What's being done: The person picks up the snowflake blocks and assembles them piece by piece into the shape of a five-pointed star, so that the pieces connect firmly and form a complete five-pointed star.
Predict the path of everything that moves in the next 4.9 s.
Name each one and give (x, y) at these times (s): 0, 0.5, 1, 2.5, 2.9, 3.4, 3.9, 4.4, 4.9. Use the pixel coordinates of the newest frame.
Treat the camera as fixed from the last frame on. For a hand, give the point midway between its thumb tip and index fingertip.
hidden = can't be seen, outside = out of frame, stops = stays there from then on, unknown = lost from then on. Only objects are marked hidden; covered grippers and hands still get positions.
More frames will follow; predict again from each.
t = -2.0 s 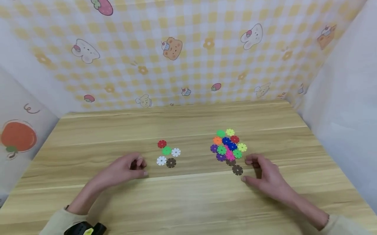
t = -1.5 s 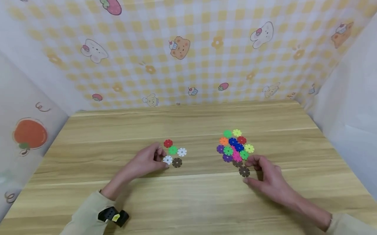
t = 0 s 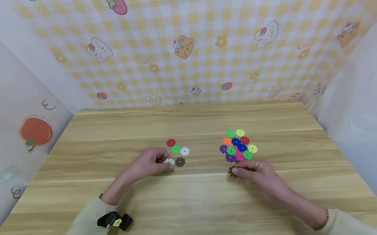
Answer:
white snowflake block: (170, 161) (185, 174) (195, 179) (198, 185) (196, 180) (195, 182) (195, 181) (194, 178) (196, 178)
brown snowflake block: (233, 172) (215, 176) (206, 180) (206, 186) (205, 183) (205, 185) (204, 183) (203, 180) (205, 179)
left hand: (168, 168) (184, 181) (194, 186) (197, 189) (194, 186) (194, 188) (194, 187) (193, 184) (196, 184)
right hand: (231, 171) (214, 177) (205, 182) (203, 187) (209, 182) (255, 167) (256, 145) (251, 146) (251, 147)

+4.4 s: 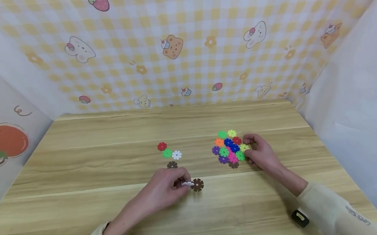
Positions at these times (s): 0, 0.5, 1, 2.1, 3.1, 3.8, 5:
white snowflake block: (188, 183) (190, 183) (190, 181) (194, 176) (198, 181) (201, 180) (194, 154)
brown snowflake block: (197, 185) (200, 184) (199, 183) (201, 176) (206, 187) (208, 187) (203, 155)
yellow snowflake block: (244, 148) (246, 148) (245, 151) (209, 175) (207, 181) (210, 182) (200, 148)
left hand: (187, 190) (190, 190) (189, 188) (194, 181) (200, 186) (203, 185) (193, 153)
right hand: (244, 146) (243, 148) (240, 152) (211, 174) (208, 178) (207, 177) (243, 163)

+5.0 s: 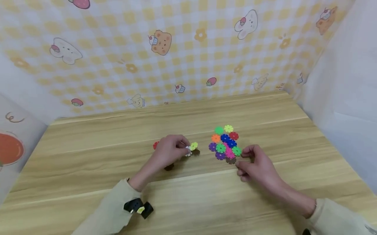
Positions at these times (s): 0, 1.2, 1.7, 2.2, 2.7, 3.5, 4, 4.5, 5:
white snowflake block: (188, 151) (183, 134) stops
brown snowflake block: (196, 152) (189, 130) stops
yellow snowflake block: (194, 146) (184, 126) stops
red snowflake block: (156, 145) (156, 145) (157, 146) (152, 144) (173, 163) (181, 170) (181, 173) (182, 178) (171, 175)
green snowflake block: (237, 151) (238, 150) (240, 151) (221, 167) (204, 169) (192, 168) (190, 172) (189, 180) (179, 175)
left hand: (188, 151) (168, 132) (154, 144) (151, 149) (171, 168) (180, 174) (181, 178) (182, 184) (171, 182)
right hand: (239, 159) (236, 149) (238, 151) (218, 168) (203, 170) (190, 167) (188, 173) (188, 178) (230, 166)

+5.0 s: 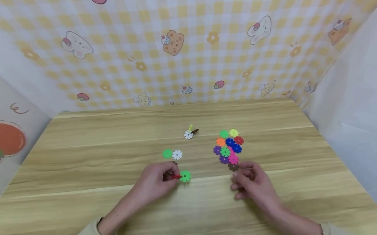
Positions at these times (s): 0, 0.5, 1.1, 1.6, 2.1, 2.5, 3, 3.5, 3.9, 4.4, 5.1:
red snowflake block: (177, 176) (179, 176) (181, 174) (187, 176) (194, 178) (198, 179) (194, 177) (192, 173) (193, 173) (189, 153) (194, 144)
green snowflake block: (185, 176) (188, 176) (188, 174) (196, 176) (201, 180) (205, 185) hidden hidden hidden (197, 157) (201, 143)
pink snowflake block: (233, 159) (233, 159) (233, 160) (221, 173) (208, 180) (210, 180) (204, 180) (198, 176) (199, 176) (195, 151) (198, 139)
left hand: (176, 183) (177, 182) (178, 179) (186, 182) (193, 183) (200, 184) (193, 182) (190, 178) (192, 178) (187, 157) (190, 145)
right hand: (235, 170) (234, 157) (229, 164) (218, 172) (206, 180) (207, 181) (201, 179) (192, 175) (194, 175) (224, 173) (235, 160)

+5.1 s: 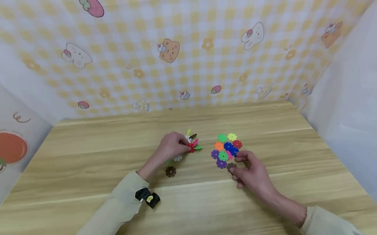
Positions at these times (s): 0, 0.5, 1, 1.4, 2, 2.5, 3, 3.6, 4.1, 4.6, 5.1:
white snowflake block: (177, 158) (177, 158) (177, 155) (174, 152) (187, 172) (191, 181) (191, 186) (193, 192) (194, 192) (188, 188) (186, 185)
brown snowflake block: (232, 168) (233, 167) (233, 164) (224, 173) (201, 178) (199, 182) (198, 188) (199, 192) (199, 192) (196, 190) (194, 186)
left hand: (188, 149) (180, 151) (174, 158) (173, 156) (186, 175) (190, 186) (191, 191) (192, 196) (193, 197) (188, 192) (186, 189)
right hand: (233, 164) (231, 166) (231, 167) (222, 173) (200, 177) (198, 181) (198, 188) (198, 195) (197, 193) (218, 180) (225, 161)

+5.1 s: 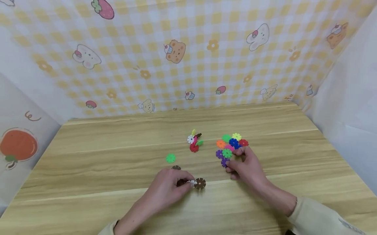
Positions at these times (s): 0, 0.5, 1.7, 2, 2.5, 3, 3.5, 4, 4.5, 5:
white snowflake block: (192, 183) (192, 181) (197, 177) (200, 176) (201, 178) (201, 177) (201, 176) (201, 176) (200, 161) (199, 159)
brown snowflake block: (200, 183) (200, 182) (204, 178) (208, 180) (208, 184) (209, 181) (210, 183) (207, 180) (206, 161) (206, 157)
green snowflake block: (227, 153) (226, 149) (209, 173) (209, 173) (208, 178) (211, 175) (210, 177) (207, 174) (203, 156) (204, 152)
left hand: (191, 187) (191, 185) (197, 182) (200, 179) (199, 179) (202, 177) (201, 179) (198, 176) (197, 160) (185, 152)
right hand: (230, 160) (226, 149) (210, 176) (209, 174) (209, 179) (210, 176) (208, 177) (215, 178) (229, 162) (225, 158)

